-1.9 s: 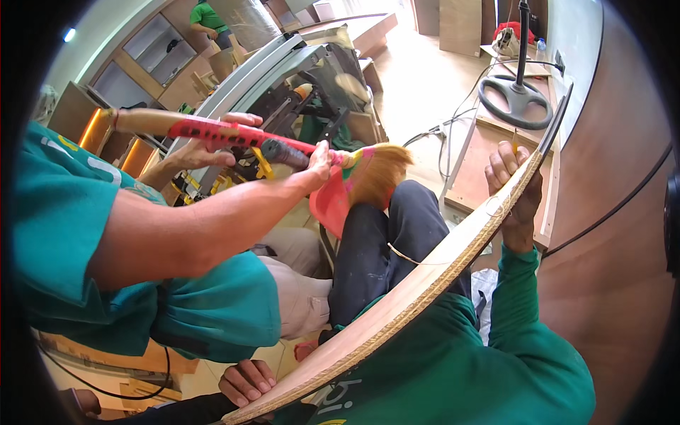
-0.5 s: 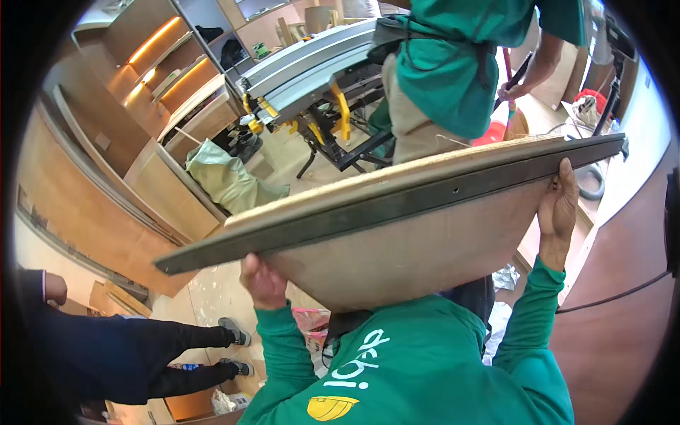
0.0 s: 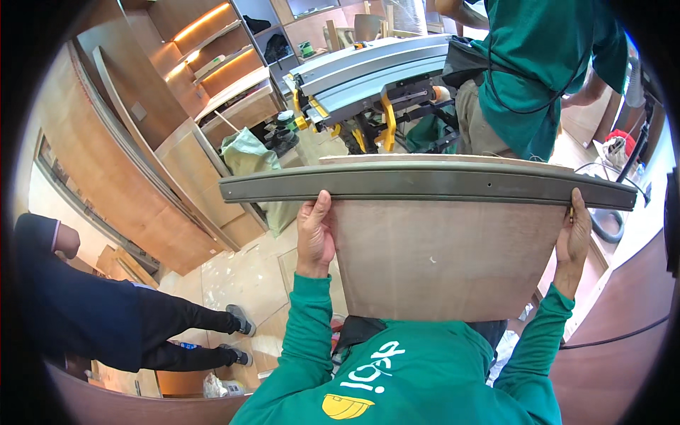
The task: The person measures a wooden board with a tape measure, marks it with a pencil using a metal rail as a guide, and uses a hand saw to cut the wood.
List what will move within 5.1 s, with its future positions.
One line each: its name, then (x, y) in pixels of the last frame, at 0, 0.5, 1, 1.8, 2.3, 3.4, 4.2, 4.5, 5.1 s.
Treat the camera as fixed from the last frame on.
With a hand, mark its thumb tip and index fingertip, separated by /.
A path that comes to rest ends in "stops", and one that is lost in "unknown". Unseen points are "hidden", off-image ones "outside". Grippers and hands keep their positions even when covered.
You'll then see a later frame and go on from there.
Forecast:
plywood board: (441, 250) (439, 256) (434, 271) (434, 266) (437, 276) (431, 242) (429, 265) (437, 231) (436, 232)
long grey metal rail: (436, 185) (444, 187) (439, 213) (428, 211) (429, 232) (426, 211) (440, 230) (447, 206) (446, 208)
yellow pencil: (572, 212) hidden hidden hidden hidden hidden (550, 215) (512, 189) (507, 192)
left hand: (322, 193)/(327, 183) (358, 184)/(364, 187) (376, 208)/(381, 215) (366, 214)/(341, 211) (357, 210)/(344, 211) (354, 210)/(355, 212) (347, 211)/(350, 213) stops
right hand: (577, 192)/(572, 184) (535, 201)/(534, 200) (521, 221)/(517, 223) (510, 217)/(507, 218) (516, 221)/(514, 223) (518, 217)/(516, 219) (532, 226)/(540, 221) (511, 217)/(508, 191) (513, 217)/(506, 196)

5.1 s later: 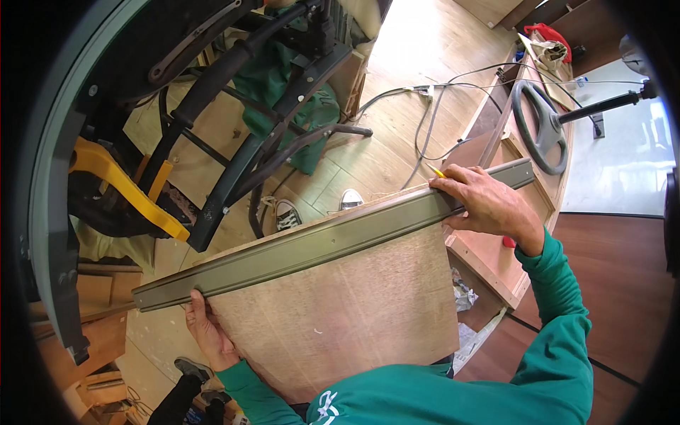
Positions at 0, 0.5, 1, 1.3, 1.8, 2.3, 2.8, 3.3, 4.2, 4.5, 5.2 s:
plywood board: (336, 306) (338, 308) (336, 308) (335, 309) (321, 314) (332, 309) stops
long grey metal rail: (335, 240) (335, 240) (331, 241) (329, 241) (304, 245) (306, 244) (299, 246) (308, 243) (283, 253) (275, 258) (285, 256)
yellow pencil: (437, 172) (437, 173) (443, 170) (422, 219) (416, 219) (416, 216) (415, 214) (418, 216) (235, 261) hidden hidden
left hand: (193, 292)/(196, 286) (193, 292)/(195, 285) (192, 293)/(196, 285) (192, 291)/(197, 283) (200, 289)/(201, 283) (194, 304)/(193, 302) (326, 283)/(283, 250) (331, 295)/(308, 254) (329, 292)/(306, 263) (333, 291)/(308, 262) (328, 286)/(304, 264)
right hand: (453, 222)/(437, 183) (454, 222)/(436, 182) (452, 220)/(439, 175) (413, 263)/(415, 215) (403, 255)/(406, 213) (406, 253)/(408, 211) (405, 251)/(407, 210) (406, 254)/(409, 213) (270, 260)/(251, 251) (225, 251)/(211, 247) (224, 256)/(214, 252)

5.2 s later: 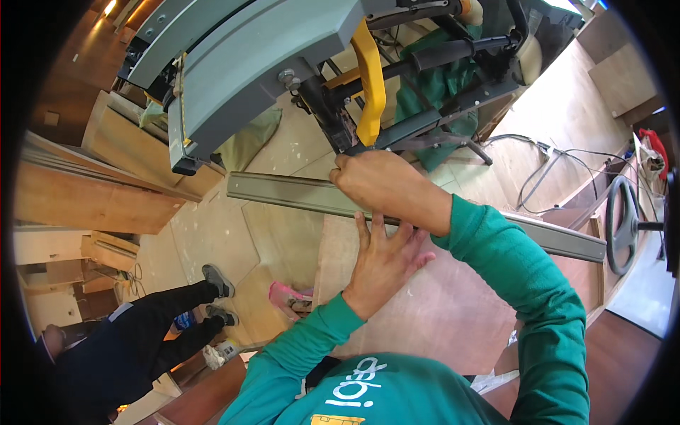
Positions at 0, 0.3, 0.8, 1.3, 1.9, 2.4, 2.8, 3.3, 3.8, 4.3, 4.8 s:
plywood board: (421, 278) (423, 280) (421, 283) (430, 281) (430, 281) (428, 280) (423, 281) (426, 281) (429, 287) (440, 284) (434, 281)
long grey metal rail: (409, 215) (415, 216) (422, 220) (447, 217) (454, 217) (452, 216) (430, 212) (405, 207) (433, 212) (458, 219) (452, 235)
yellow pencil: hidden hidden hidden (505, 211) (524, 207) (553, 219) (540, 214) (552, 263) (559, 350) outside (561, 407)
left hand: (429, 257)/(422, 228) (427, 257)/(420, 227) (422, 253)/(424, 219) (419, 252)/(423, 218) (420, 252)/(424, 218) (421, 253)/(426, 219) (423, 253)/(426, 219) (430, 253)/(431, 225) (423, 237)/(421, 201) (422, 232)/(415, 196) (417, 255)/(402, 223)
right hand: (362, 187)/(354, 179) (355, 184)/(351, 176) (392, 189)/(394, 184) (522, 207)/(518, 205) (544, 210)/(537, 205) (567, 218)/(560, 216) (560, 218)/(549, 214) (392, 188)/(385, 180) (541, 283)/(511, 240) unknown

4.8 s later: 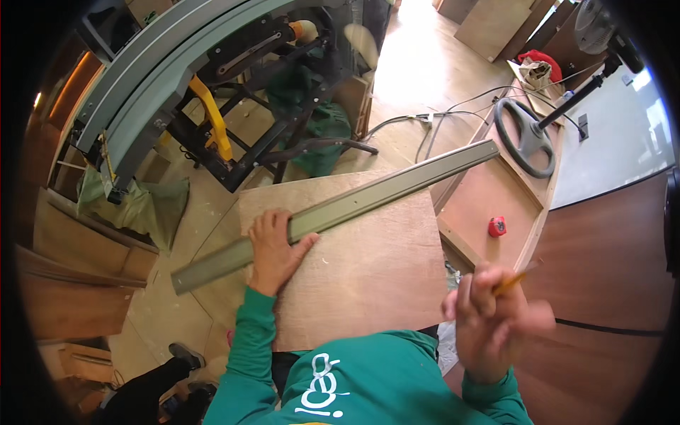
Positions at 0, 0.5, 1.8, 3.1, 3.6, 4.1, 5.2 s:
plywood board: (345, 257) (352, 247) (352, 247) (352, 247) (352, 247) (352, 247) (372, 239)
long grey metal rail: (338, 209) (364, 205) (413, 204) (526, 242) (547, 234) (525, 240) (523, 211)
yellow pencil: (512, 279) (461, 238) hidden (545, 299) (525, 303) hidden hidden
red tape measure: (497, 226) (497, 226) (497, 226) (545, 290) (527, 294) (515, 294) (412, 310)
left hand: (315, 239)/(291, 216) (323, 258)/(298, 236) (312, 327)/(285, 289) (384, 287)/(378, 284) (484, 265)/(474, 259) (470, 287)/(461, 275) (426, 317)/(433, 300)
right hand: (528, 306)/(483, 275) (454, 242)/(455, 241) (475, 208)/(488, 207) (540, 285)/(547, 277) (521, 291)/(525, 284) (525, 296)/(508, 284) (461, 258)/(463, 247)

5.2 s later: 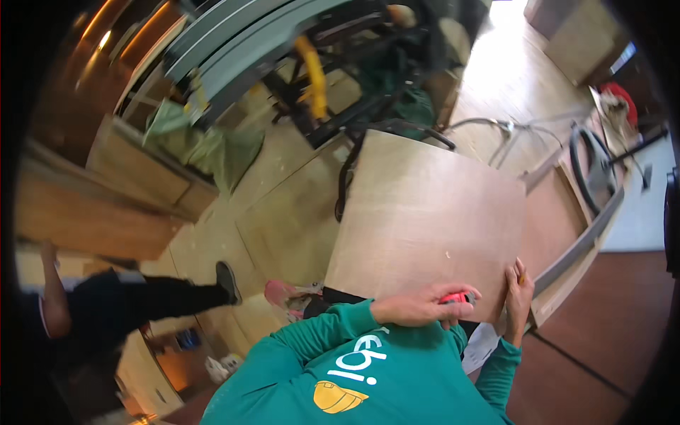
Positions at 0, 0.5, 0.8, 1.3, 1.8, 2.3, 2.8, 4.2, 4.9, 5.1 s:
plywood board: (430, 228) (427, 229) (424, 222) (513, 239) (541, 223) (543, 205) (495, 181) (435, 223) (424, 228) (424, 228)
yellow pencil: hidden hidden (445, 139) (536, 147) (645, 178) (657, 179) (541, 281) (461, 284) (408, 295) (463, 268)
red tape measure: (455, 300) (323, 317) (331, 315) (356, 317) (388, 300) (369, 286) (354, 252) (375, 301) (353, 302) (318, 267)
left hand: (465, 311)/(474, 297) (331, 314)/(345, 310) (331, 300)/(346, 296) (356, 334)/(393, 303) (394, 327)/(421, 281) (368, 327)/(382, 191) (353, 237)/(358, 202) (394, 317)/(384, 285) (373, 324)/(363, 277) (335, 272)/(331, 257)
right hand: (508, 266)/(512, 256) (498, 209)/(511, 188) (440, 154)/(451, 147) (593, 167)/(591, 169) (622, 176)/(619, 174) (644, 163)/(636, 171) (547, 265)/(540, 269) (442, 283)/(445, 279) (378, 304)/(386, 302) (434, 266)/(437, 267)

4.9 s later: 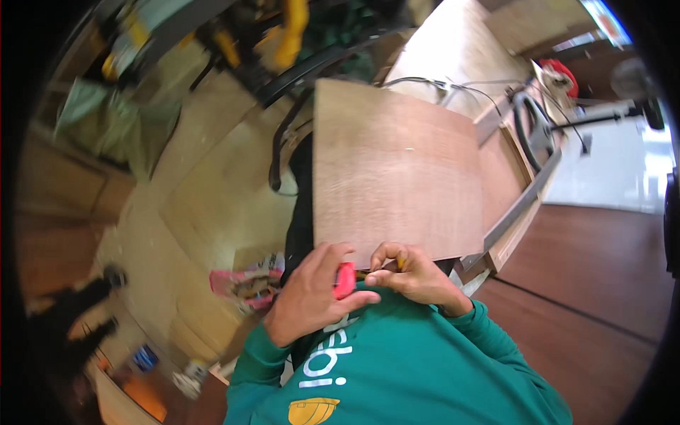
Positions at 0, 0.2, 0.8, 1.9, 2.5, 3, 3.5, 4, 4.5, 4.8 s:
yellow pencil: (401, 262) (449, 229) (486, 184) (499, 153) (494, 156) (510, 159) (421, 86) (392, 84) (408, 82) (393, 87)
red tape measure: (344, 280) (294, 245) (230, 149) (272, 92) (289, 89) (293, 92) (296, 96) (298, 98) (302, 96) (300, 102)
left hand: (374, 301)/(354, 251) (316, 249)/(306, 231) (253, 152)/(234, 152) (298, 99)/(273, 101) (314, 93)/(301, 92) (319, 92)/(312, 93) (322, 93)/(305, 98) (322, 90)/(302, 103) (327, 91)/(306, 102) (324, 94)/(302, 107)
right hand: (370, 277)/(376, 273) (422, 229)/(422, 230) (474, 173)/(467, 176) (490, 143)/(481, 145) (487, 149)/(478, 152) (504, 147)/(501, 155) (418, 77)/(401, 88) (381, 84)/(380, 85) (407, 82)/(400, 79) (380, 87)/(377, 90)

